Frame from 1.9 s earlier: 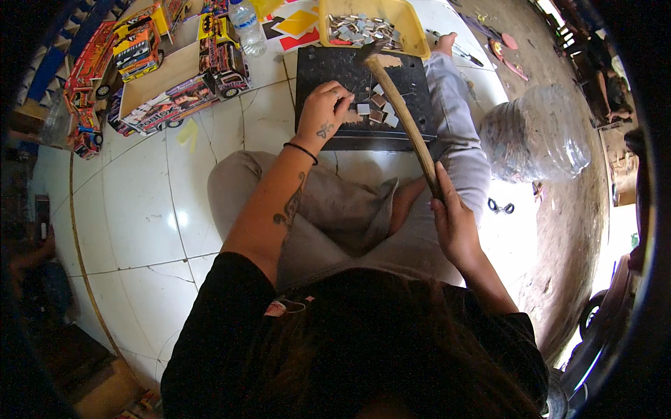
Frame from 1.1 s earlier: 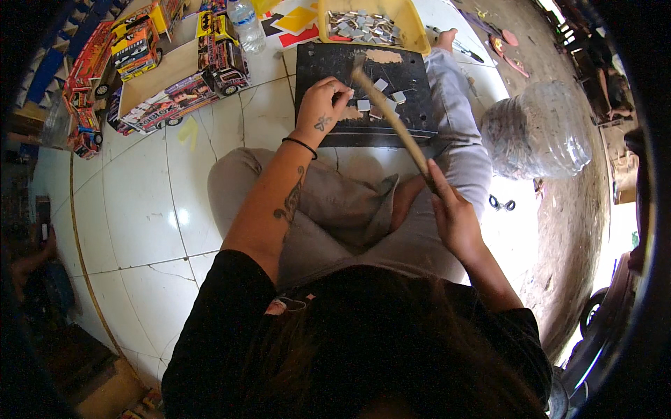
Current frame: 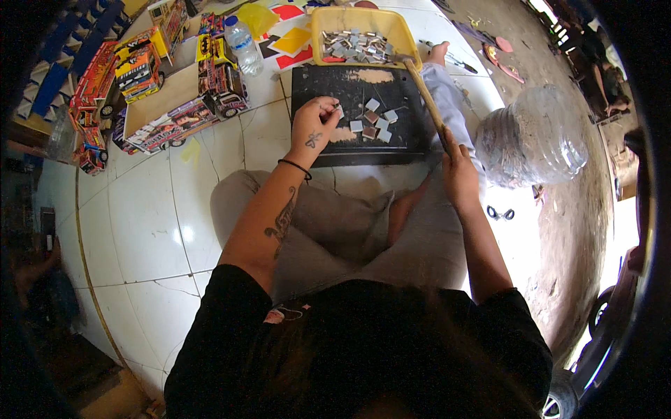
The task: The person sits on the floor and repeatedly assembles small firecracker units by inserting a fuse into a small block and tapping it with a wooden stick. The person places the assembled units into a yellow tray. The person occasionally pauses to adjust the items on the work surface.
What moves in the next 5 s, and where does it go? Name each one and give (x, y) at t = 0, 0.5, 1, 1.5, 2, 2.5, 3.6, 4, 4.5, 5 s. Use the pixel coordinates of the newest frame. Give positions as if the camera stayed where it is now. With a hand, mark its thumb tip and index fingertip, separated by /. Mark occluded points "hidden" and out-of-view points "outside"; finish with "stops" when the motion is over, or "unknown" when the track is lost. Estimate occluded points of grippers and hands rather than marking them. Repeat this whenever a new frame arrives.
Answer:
wooden-handled hammer: (431, 107) (422, 96) (421, 101) (420, 105) (420, 105) (420, 105) (399, 139) (407, 138) (410, 137) (421, 123)
left hand: (340, 109)/(336, 105) (359, 73)/(352, 57) (353, 128)/(350, 117) (348, 127)/(345, 121) (349, 128)/(345, 120) (348, 127)/(344, 119) (348, 118)/(345, 117) stops
right hand: (445, 157)/(447, 127) (395, 109)/(397, 97) (379, 90)/(383, 86) (358, 110)/(356, 106) (354, 111)/(355, 109) (354, 113)/(354, 110) (442, 215)/(441, 185) (444, 222)/(444, 191) (444, 221)/(445, 189) (451, 202)/(453, 171)

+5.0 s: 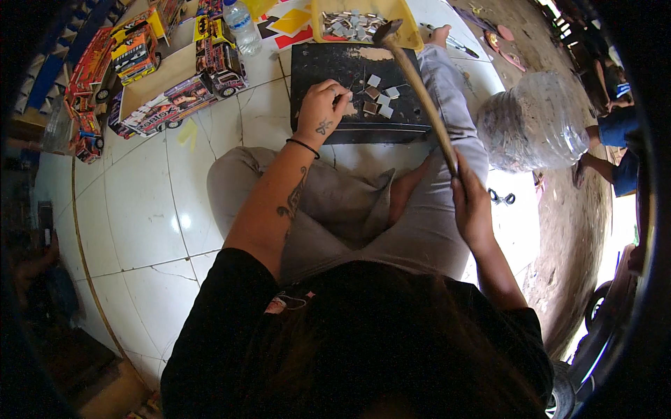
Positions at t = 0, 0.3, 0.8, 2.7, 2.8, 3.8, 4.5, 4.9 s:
wooden-handled hammer: (425, 97) (428, 90) (424, 87) (424, 87) (424, 87) (424, 87) (426, 88) (409, 106)
small square block: (374, 81) (374, 81) hidden (347, 99) (347, 99) (347, 96) stops
left hand: (348, 94)/(344, 94) (345, 93)/(341, 91) (348, 20)/(334, 12) (348, 106)/(344, 101) (348, 105)/(344, 100) (347, 102)/(343, 98) (351, 93)/(347, 93) (349, 93)/(345, 93)
right hand: (454, 179)/(457, 147) (440, 136)/(445, 113) (362, 69)/(364, 65) (358, 92)/(359, 91) (358, 91)/(359, 90) (356, 90)/(357, 87) (439, 124)/(445, 103) (447, 175)/(445, 146)

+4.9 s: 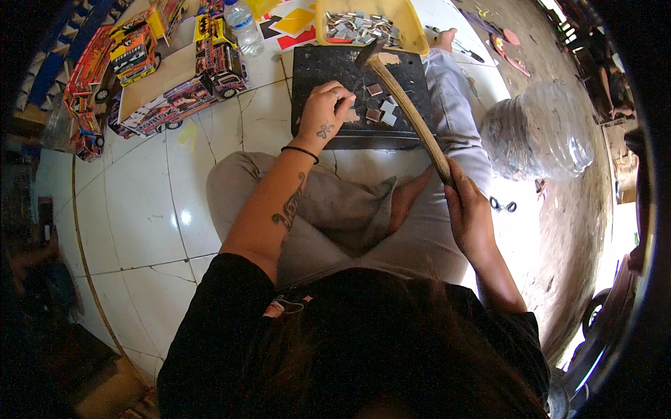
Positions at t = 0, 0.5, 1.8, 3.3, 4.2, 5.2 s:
wooden-handled hammer: (413, 115) (414, 115) (408, 127) (419, 88) stops
small square block: (374, 89) (374, 89) hidden hidden (343, 103) (343, 102)
thin metal nail: hidden hidden hidden hidden (367, 73) (344, 94)
left hand: (352, 98)/(348, 98) (352, 99)/(348, 99) (351, 99)/(347, 97) (348, 99)/(345, 84) (343, 107)/(338, 99) (344, 106)/(339, 97)
right hand: (449, 187)/(448, 157) (446, 192)/(448, 160) (448, 186)/(448, 154) (380, 105)/(379, 90) (363, 83)/(369, 78) (350, 94)/(350, 90)

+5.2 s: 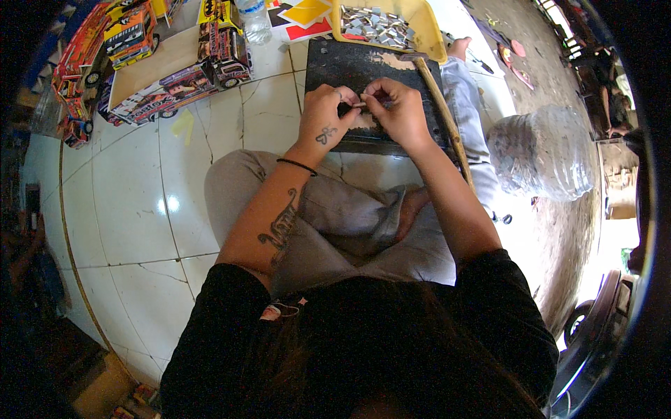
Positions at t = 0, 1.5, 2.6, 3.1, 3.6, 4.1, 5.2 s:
wooden-handled hammer: (445, 111) (427, 123) (440, 117) (399, 141) (403, 137) (398, 144) (419, 133)
small square block: (358, 105) (361, 103) (364, 99) (344, 109) stops
thin metal nail: (361, 97) hidden (374, 89) (355, 105) (358, 106) hidden (357, 103)
left hand: (358, 108)/(354, 99) (361, 101)/(356, 100) (362, 103)/(361, 95) (342, 114)/(341, 107) stops
right hand: (368, 98)/(368, 94) (456, 200)/(454, 161) (457, 178)/(460, 146) (424, 203)/(422, 166) (430, 204)/(425, 167) (420, 206)/(424, 165) (436, 195)/(439, 159)

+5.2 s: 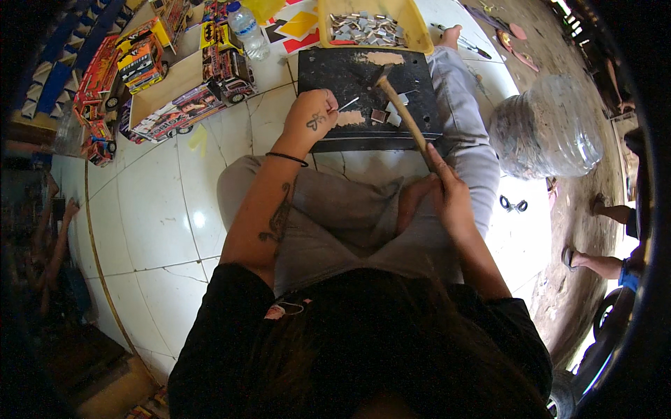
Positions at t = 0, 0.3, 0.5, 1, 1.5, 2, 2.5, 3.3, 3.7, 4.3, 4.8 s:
wooden-handled hammer: (410, 123) (413, 120) (413, 120) (399, 117) (425, 95) (428, 86) (441, 100) stops
small square block: (337, 110) (348, 95) (357, 96) (351, 97) (352, 97) hidden hidden hidden hidden hidden hidden
small square block: (403, 98) (403, 98) (403, 98) (403, 98) (403, 98) (403, 98) (402, 99) (362, 107) stops
left hand: (334, 111)/(331, 108) (354, 96)/(353, 91) (357, 97)/(354, 94) (352, 96)/(349, 93) (354, 95)/(350, 95) (348, 23)/(342, 29) (400, 103)/(391, 92) (362, 115)/(359, 107) (364, 116)/(360, 108) (365, 111)/(360, 103) (366, 105)/(362, 106)
right hand: (434, 181)/(431, 144) (437, 174)/(437, 142) (437, 178)/(436, 146) (435, 183)/(428, 145) (447, 150)/(446, 117) (432, 109)/(429, 87) (406, 91)/(407, 86) (378, 96)/(381, 94) (370, 100)/(374, 100) (369, 104)/(371, 100) (452, 133)/(454, 104)

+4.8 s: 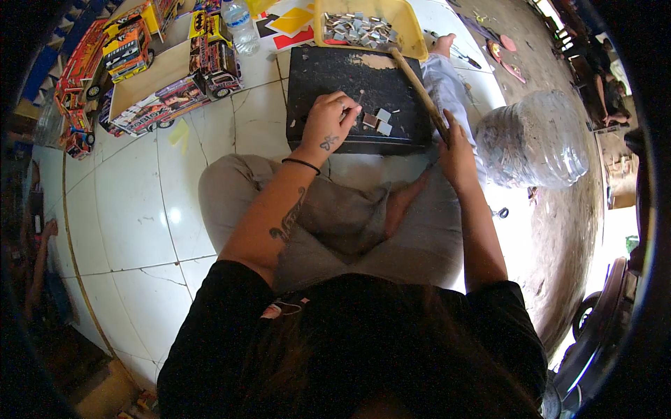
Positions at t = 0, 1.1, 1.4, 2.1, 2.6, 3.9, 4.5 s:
wooden-handled hammer: (429, 104) (426, 127) (418, 133) (431, 118) (407, 111) (396, 117) (396, 117)
small square block: (356, 108) (358, 110) (357, 110) (357, 110) (364, 48) hidden hidden
left hand: (358, 108)/(353, 109) (357, 109)/(352, 109) (356, 109)/(351, 109) (356, 109)/(351, 108) (357, 39)/(354, 44) (242, 189)/(229, 154) (248, 182)/(236, 153)
right hand: (441, 141)/(446, 112) (454, 214)/(460, 181) (451, 213)/(456, 179) (448, 191)/(453, 160) (426, 156)/(438, 126) (453, 96)/(454, 91) (461, 90)/(463, 94)

